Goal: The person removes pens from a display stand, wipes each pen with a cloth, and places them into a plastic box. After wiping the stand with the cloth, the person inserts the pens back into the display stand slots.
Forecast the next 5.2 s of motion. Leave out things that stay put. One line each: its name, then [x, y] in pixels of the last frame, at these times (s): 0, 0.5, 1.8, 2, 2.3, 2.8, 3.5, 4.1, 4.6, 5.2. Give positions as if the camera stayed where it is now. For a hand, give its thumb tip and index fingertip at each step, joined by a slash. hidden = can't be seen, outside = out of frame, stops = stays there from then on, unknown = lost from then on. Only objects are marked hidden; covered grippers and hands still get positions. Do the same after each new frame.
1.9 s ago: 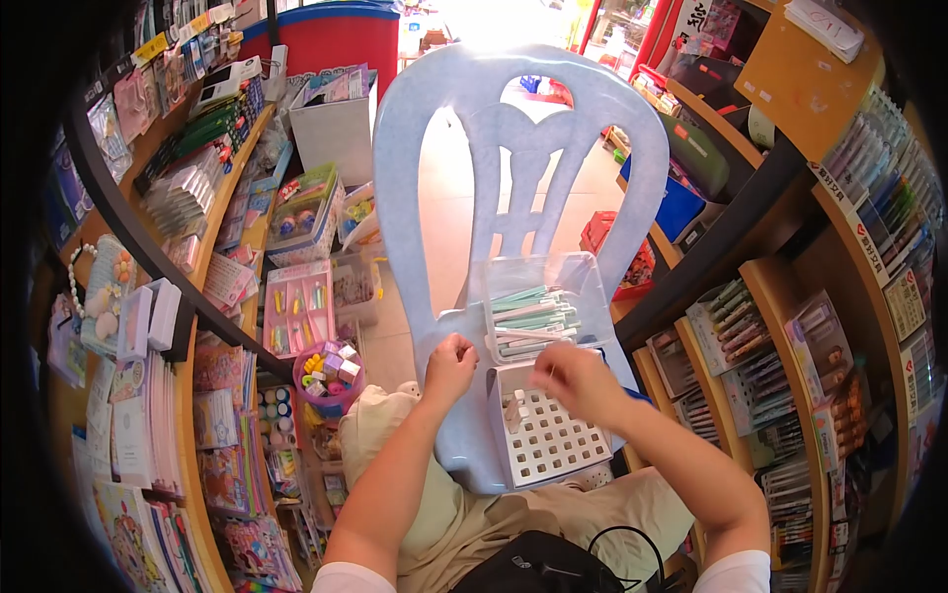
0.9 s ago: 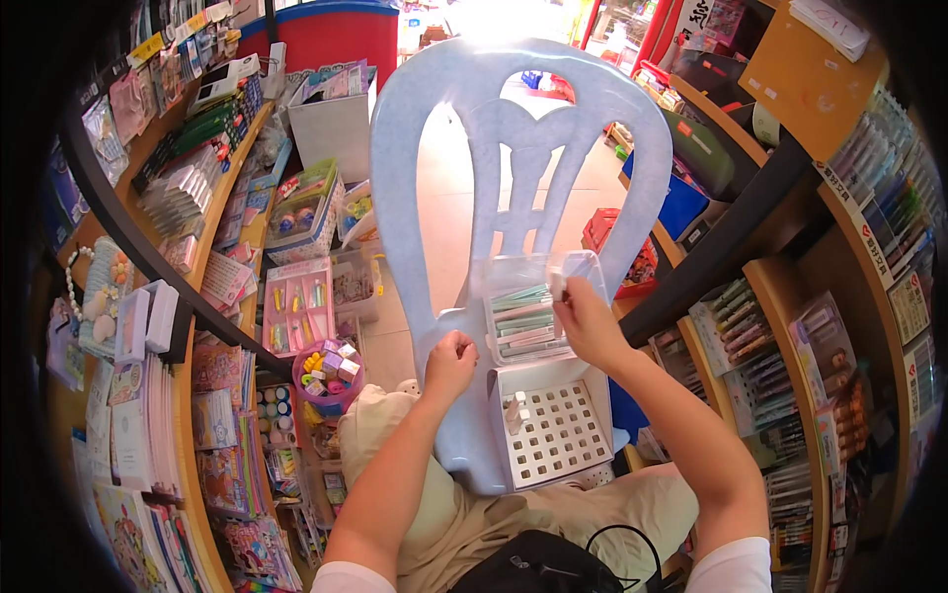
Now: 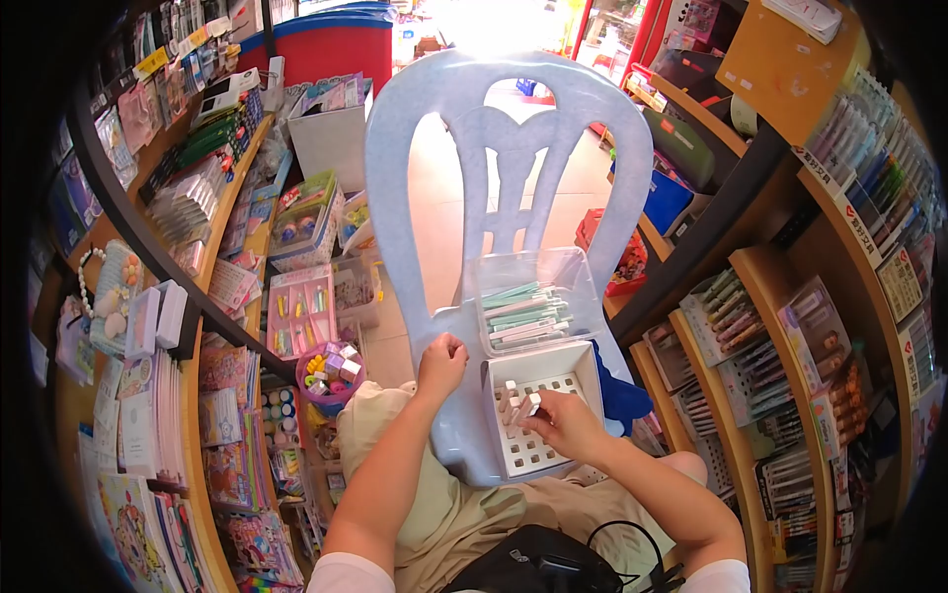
pale pink boxed pen: hidden hidden [561, 338] [571, 401] [531, 435] [518, 439] stops
pale pink boxed pen: hidden hidden hidden hidden hidden hidden hidden [557, 333] [572, 430] [530, 455]
right hand: [521, 424]/[529, 415] [517, 435]/[528, 428] [598, 327]/[590, 314] [610, 387]/[592, 373] [561, 439]/[542, 418] [538, 449]/[521, 436] [538, 335]/[544, 323] [577, 317]/[580, 318] [600, 403]/[595, 407] [536, 462]/[539, 445]

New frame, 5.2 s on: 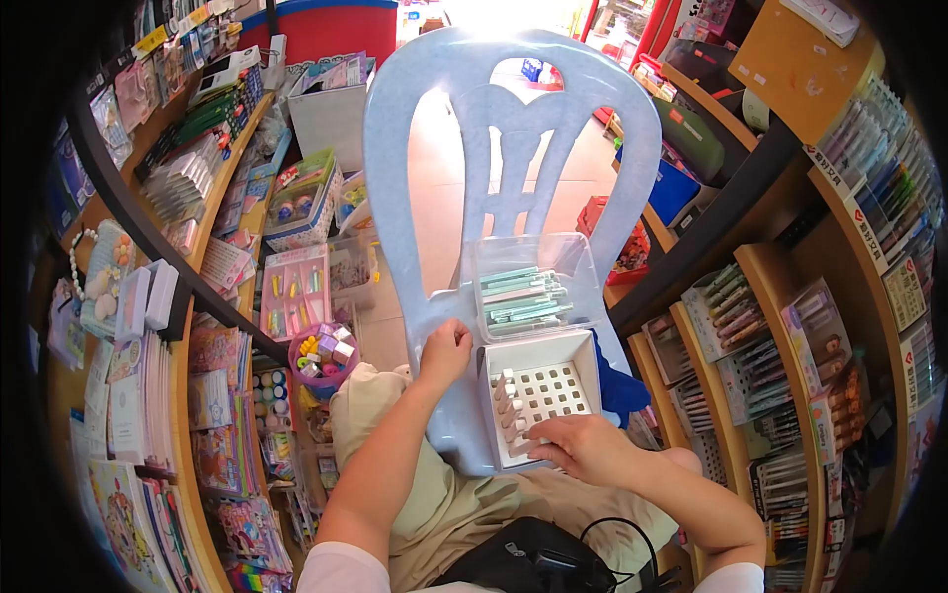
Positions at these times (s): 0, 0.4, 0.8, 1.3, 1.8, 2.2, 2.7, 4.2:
pale pink boxed pen: hidden hidden hidden [517, 299] [544, 289] [551, 316] [547, 350] [538, 438]
right hand: [532, 454]/[536, 437] [518, 456]/[530, 435] [541, 298]/[541, 286] [532, 309]/[534, 294] [560, 274]/[566, 273] [571, 282]/[575, 295] [552, 332]/[563, 330] [532, 454]/[543, 431]

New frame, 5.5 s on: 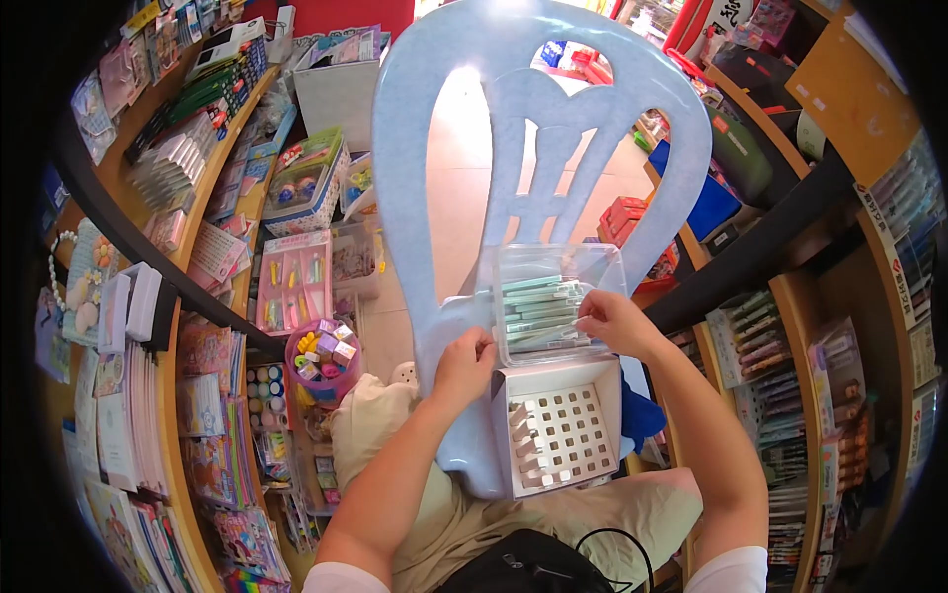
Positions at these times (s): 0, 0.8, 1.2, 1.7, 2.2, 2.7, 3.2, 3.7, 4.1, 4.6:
gray boxed pen: [560, 329] [585, 467] [576, 475] stops
gray boxed pen: hidden hidden hidden hidden hidden [579, 315] [607, 465] [596, 470] stops
right hand: [578, 327]/[584, 324] [623, 474]/[604, 460] [612, 501]/[590, 488] [603, 476]/[590, 456] [563, 332]/[568, 321] [600, 320]/[599, 313] [639, 469]/[626, 462] [621, 489]/[604, 472] [613, 475]/[597, 453] [587, 329]/[586, 319]

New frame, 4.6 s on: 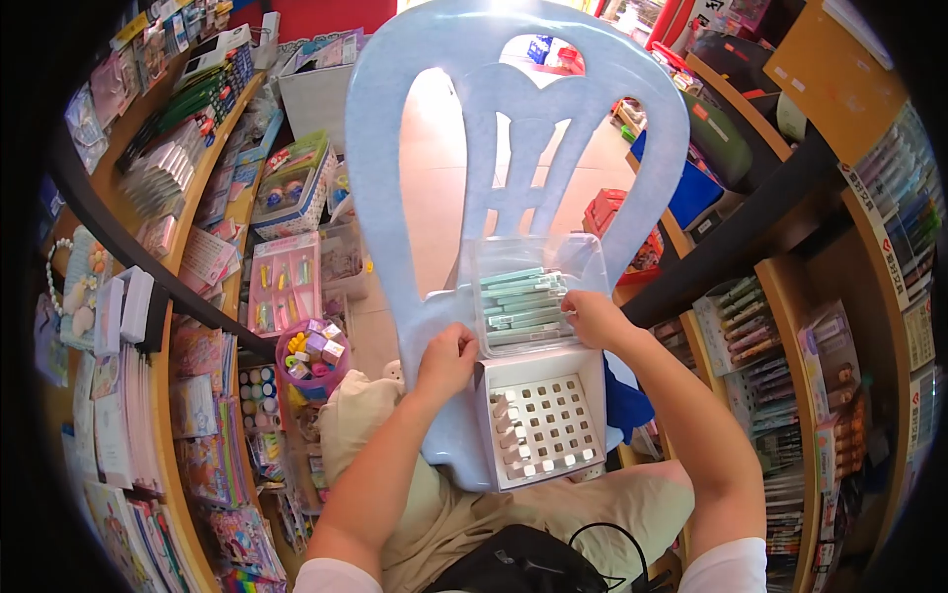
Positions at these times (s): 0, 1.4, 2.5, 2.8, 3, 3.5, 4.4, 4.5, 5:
gray boxed pen: [542, 313] [620, 446] [596, 450] stops
gray boxed pen: hidden hidden hidden hidden [525, 329] [607, 330] [602, 459] [605, 458] [621, 445]
right hand: [569, 319]/[568, 310] [632, 450]/[628, 434] [613, 361]/[606, 351] [546, 328]/[549, 315] [541, 336]/[546, 319] [628, 327]/[629, 316] [621, 466]/[625, 445] [621, 466]/[625, 445] [629, 452]/[634, 432]

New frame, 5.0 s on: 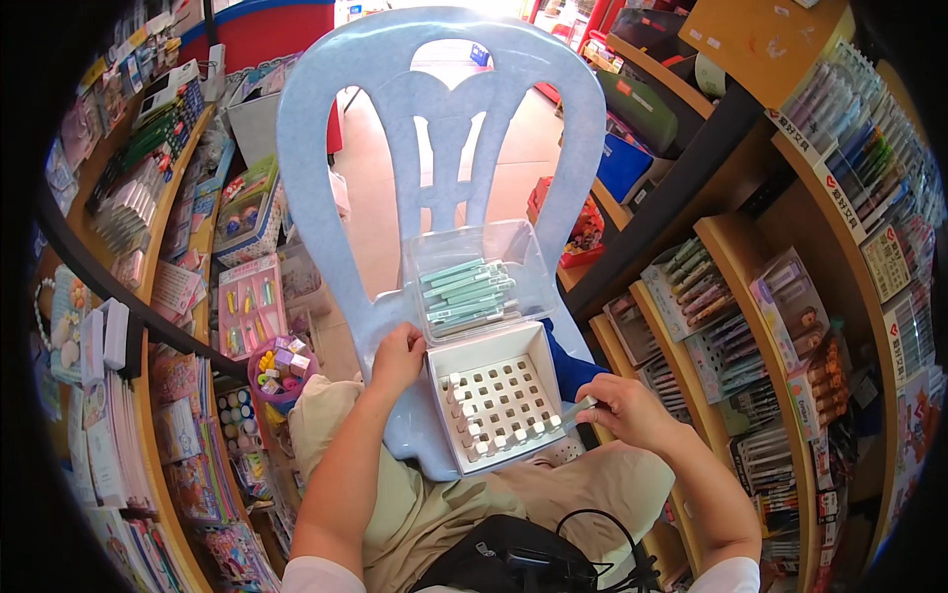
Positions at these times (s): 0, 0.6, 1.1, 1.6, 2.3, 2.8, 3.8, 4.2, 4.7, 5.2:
gray boxed pen: hidden hidden hidden hidden hidden [550, 348] [546, 406] stops
right hand: [579, 420]/[582, 399] [564, 435]/[564, 417] [587, 372]/[576, 354] [484, 311]/[484, 294] [449, 311]/[443, 298] [577, 341]/[569, 323] [570, 409]/[551, 396] [552, 329]/[541, 313] [483, 308]/[488, 298] [541, 293]/[541, 287]

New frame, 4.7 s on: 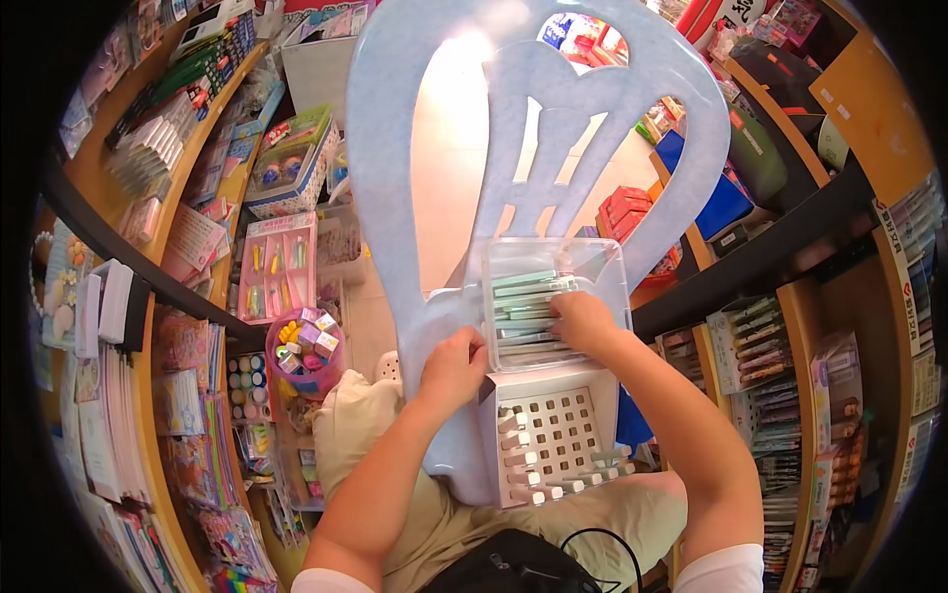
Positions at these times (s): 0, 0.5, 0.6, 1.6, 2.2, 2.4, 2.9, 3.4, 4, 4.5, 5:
gray boxed pen: hidden [603, 356] [607, 371] [564, 472] stops
right hand: [551, 328]/[557, 317] [646, 351]/[645, 342] [648, 375]/[646, 369] [576, 480]/[593, 472] [569, 468]/[576, 465] [571, 467]/[578, 466] [573, 472]/[577, 470] [566, 477]/[568, 471] [570, 329]/[564, 316] [544, 346]/[553, 331] [504, 342]/[500, 326]

